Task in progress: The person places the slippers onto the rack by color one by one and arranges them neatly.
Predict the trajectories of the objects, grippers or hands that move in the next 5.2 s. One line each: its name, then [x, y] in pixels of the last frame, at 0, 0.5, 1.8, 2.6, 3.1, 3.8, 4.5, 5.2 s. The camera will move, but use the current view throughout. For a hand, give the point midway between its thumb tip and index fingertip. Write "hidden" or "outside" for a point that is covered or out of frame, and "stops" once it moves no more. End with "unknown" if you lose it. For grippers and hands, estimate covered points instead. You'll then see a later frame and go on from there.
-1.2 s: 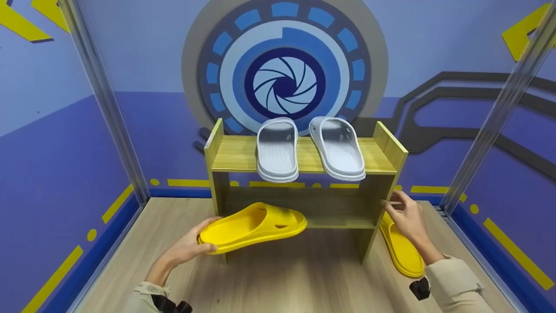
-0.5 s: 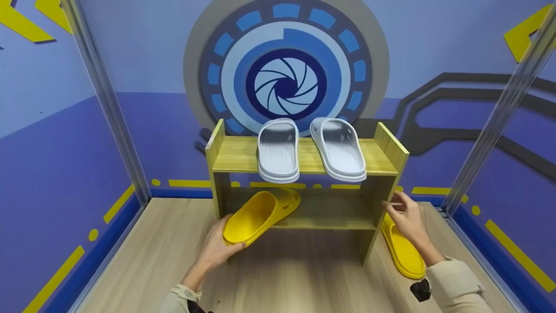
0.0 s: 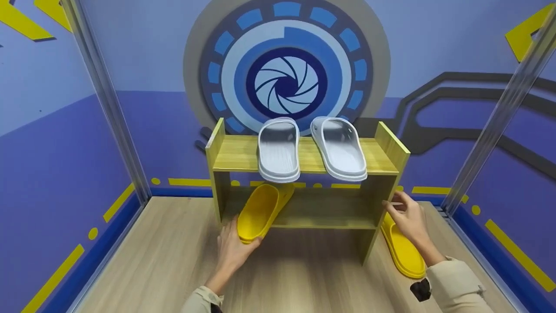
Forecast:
yellow slipper: [401, 247] [401, 247] [401, 247] [401, 240] [402, 239] [403, 239] [405, 247] [417, 255]
left hand: [254, 229] [262, 233] [223, 194] stops
right hand: [387, 199] [387, 199] [401, 210] [410, 254] [411, 259] [413, 259] [423, 265] [444, 271]

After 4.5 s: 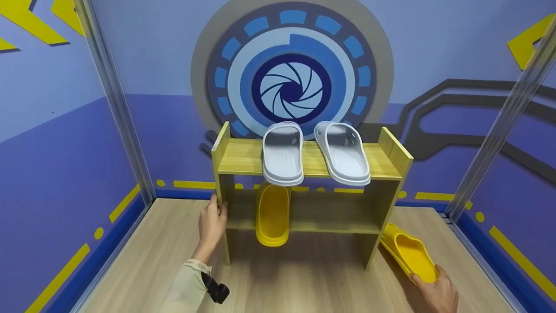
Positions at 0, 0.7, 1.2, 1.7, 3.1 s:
yellow slipper: [408, 253] [420, 261] [423, 271] [412, 285] [357, 227]
right hand: [426, 271] [447, 277] [455, 281] [446, 286] [386, 243]

